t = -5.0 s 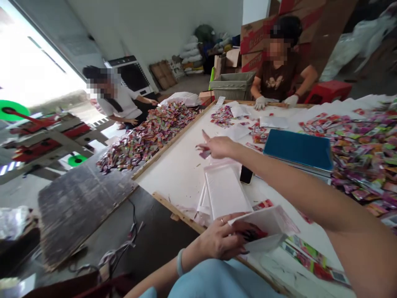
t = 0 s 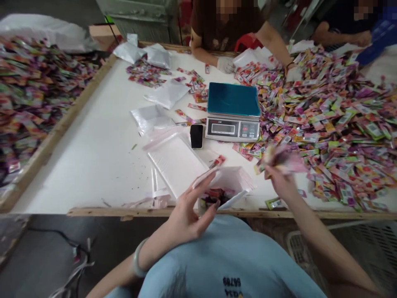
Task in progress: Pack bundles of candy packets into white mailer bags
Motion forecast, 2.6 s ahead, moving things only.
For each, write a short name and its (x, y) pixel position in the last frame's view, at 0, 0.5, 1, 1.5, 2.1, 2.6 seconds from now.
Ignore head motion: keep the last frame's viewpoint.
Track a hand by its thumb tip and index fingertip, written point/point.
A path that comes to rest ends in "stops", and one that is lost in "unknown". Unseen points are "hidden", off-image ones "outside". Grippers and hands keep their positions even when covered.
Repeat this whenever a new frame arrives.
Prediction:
white bubble mailer bag: (225, 187) (227, 182) (234, 170) (238, 172) (239, 174) (238, 192)
left hand: (211, 203)/(218, 173) (222, 203)/(230, 170) (217, 187)/(207, 160) (220, 176)/(227, 177) (228, 175)/(229, 154) (227, 166)/(233, 160)

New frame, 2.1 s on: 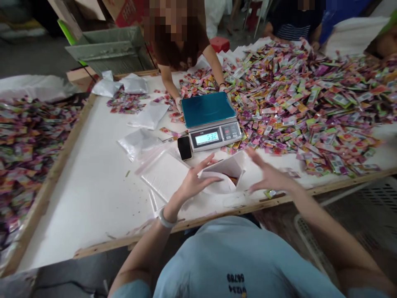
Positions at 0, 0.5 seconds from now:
white bubble mailer bag: (228, 175) (231, 192)
left hand: (217, 179)/(215, 159) (215, 171)/(220, 164)
right hand: (248, 180)/(249, 157) (243, 169)/(240, 167)

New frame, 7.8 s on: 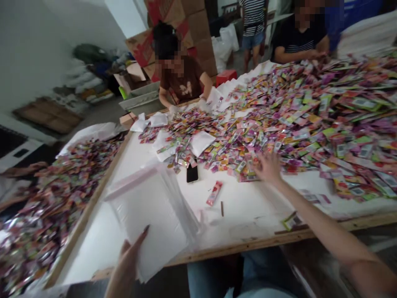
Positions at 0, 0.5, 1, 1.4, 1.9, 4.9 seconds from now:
stack of empty white mailers: (152, 217) (177, 207) (181, 204) stops
bundle of colorful candy packets: hidden hidden (247, 187) (242, 194) (252, 216) (246, 218)
left hand: (153, 227)/(149, 225) (177, 208)/(161, 201) unknown
right hand: (247, 166)/(251, 157) (252, 172)/(251, 159) (271, 196)/(264, 193) (262, 201)/(251, 201) (264, 221)/(254, 211) (291, 177)/(286, 175)

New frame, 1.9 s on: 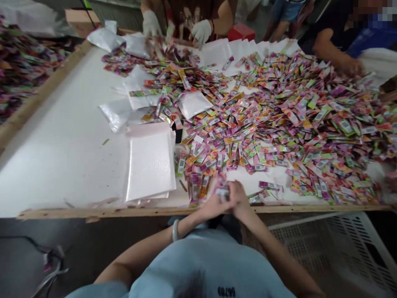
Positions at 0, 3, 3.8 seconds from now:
left hand: (232, 200)/(226, 180) (227, 186)/(225, 185) (232, 206)/(228, 183)
right hand: (229, 194)/(223, 185) (265, 167)/(261, 163) (212, 212)/(213, 183)

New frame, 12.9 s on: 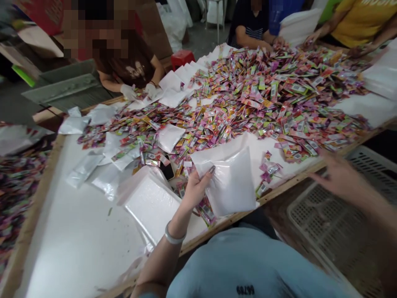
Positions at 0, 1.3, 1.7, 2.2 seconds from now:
white bubble mailer bag: (228, 180) (143, 187) (86, 206) (86, 206)
left hand: (212, 171)/(215, 169) (112, 192)/(119, 190) (205, 211)/(200, 214) (212, 205)/(200, 198)
right hand: (285, 168)/(283, 147) (197, 176)/(202, 165) (211, 197)/(209, 186) (224, 193)/(224, 196)

